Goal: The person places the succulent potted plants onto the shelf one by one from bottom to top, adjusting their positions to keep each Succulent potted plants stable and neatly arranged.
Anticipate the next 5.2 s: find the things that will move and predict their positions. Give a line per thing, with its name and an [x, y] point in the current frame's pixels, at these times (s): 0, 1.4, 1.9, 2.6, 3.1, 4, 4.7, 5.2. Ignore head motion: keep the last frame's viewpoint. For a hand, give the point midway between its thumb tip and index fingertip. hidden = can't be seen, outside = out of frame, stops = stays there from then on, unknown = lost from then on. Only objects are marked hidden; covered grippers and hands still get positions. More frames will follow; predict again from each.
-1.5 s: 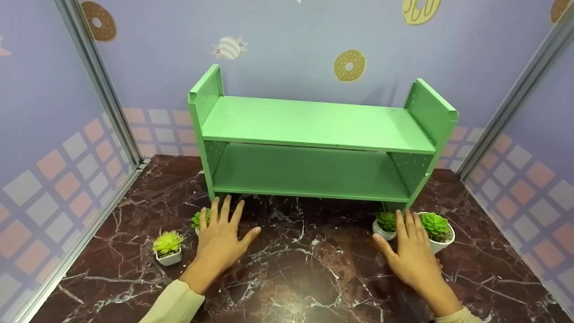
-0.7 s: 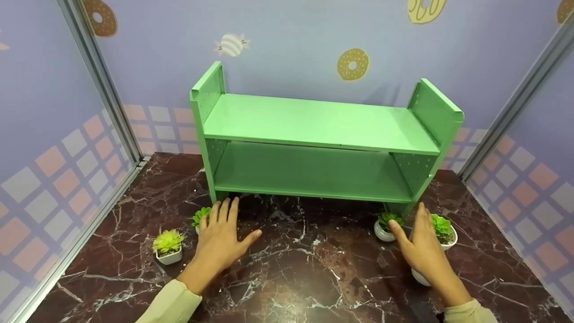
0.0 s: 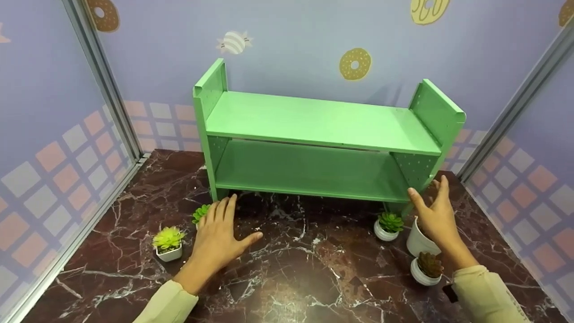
left hand: [245, 210] [229, 207] [211, 207] [187, 212] [173, 217] [171, 235] [170, 240] [171, 241]
right hand: [425, 178] [412, 172] [414, 176] stops

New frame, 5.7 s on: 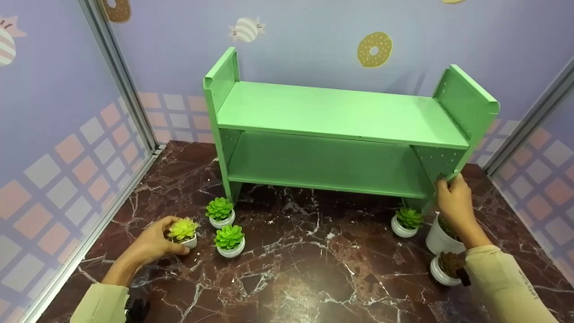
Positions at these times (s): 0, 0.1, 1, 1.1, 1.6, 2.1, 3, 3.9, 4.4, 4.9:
yellow-green succulent in square white pot: [184, 233] [184, 233] [183, 229] [182, 228] [185, 225] [189, 220] [198, 209] [227, 201] [236, 192] [241, 184]
left hand: [185, 233] [185, 234] [185, 226] [185, 224] [187, 221] [190, 215] [200, 207] [223, 197] [232, 184] [236, 177]

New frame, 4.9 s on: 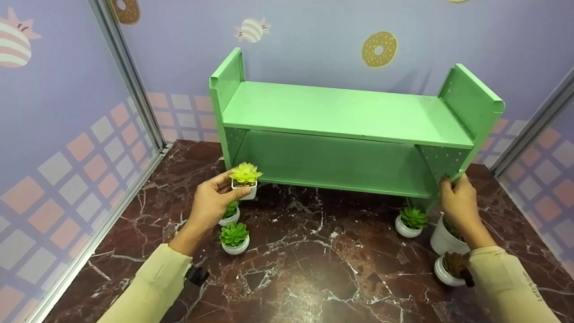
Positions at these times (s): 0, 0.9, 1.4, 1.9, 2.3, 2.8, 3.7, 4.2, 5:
yellow-green succulent in square white pot: [245, 180] [252, 174] [256, 168] [259, 165] [263, 164] [264, 163] [268, 162] stops
left hand: [241, 175] [250, 167] [254, 162] [256, 159] [256, 158] [263, 158] stops

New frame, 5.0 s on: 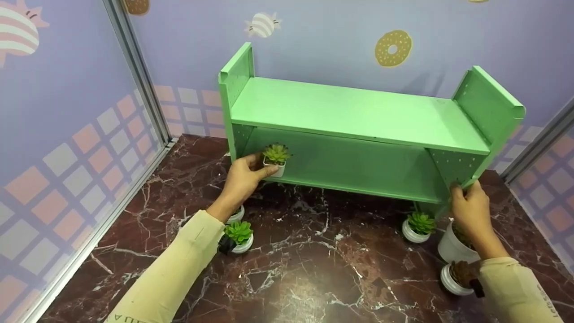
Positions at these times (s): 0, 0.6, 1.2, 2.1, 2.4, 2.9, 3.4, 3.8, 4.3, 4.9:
left hand: [271, 157] [260, 160] [255, 171] [243, 200] [242, 206] [234, 213] [229, 219] [229, 222] [228, 225] [231, 226]

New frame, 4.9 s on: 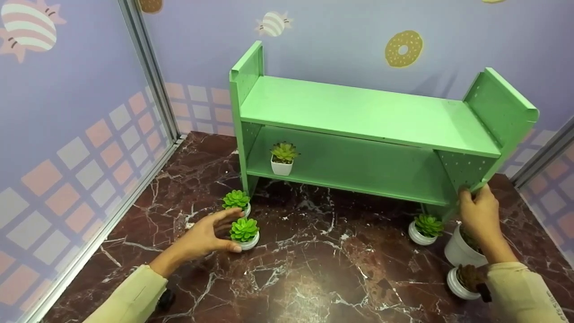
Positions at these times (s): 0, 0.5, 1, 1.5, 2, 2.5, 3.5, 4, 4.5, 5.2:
green succulent in round white pot: [244, 234] [244, 234] [245, 234] [244, 233] [245, 233] [246, 234] [260, 227] [273, 221] [288, 213] [309, 202]
left hand: [238, 223] [241, 226] [242, 228] [242, 229] [243, 232] [243, 232] [253, 225] [268, 219] [281, 212] [302, 200]

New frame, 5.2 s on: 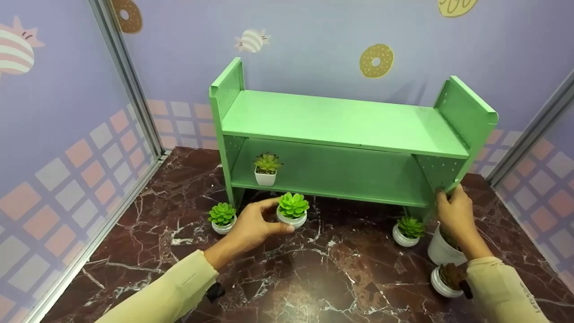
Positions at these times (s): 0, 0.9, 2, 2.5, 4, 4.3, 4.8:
green succulent in round white pot: [292, 210] [314, 193] [321, 182] [325, 179] [332, 177] stops
left hand: [287, 209] [307, 192] [316, 181] [321, 178] [323, 175] stops

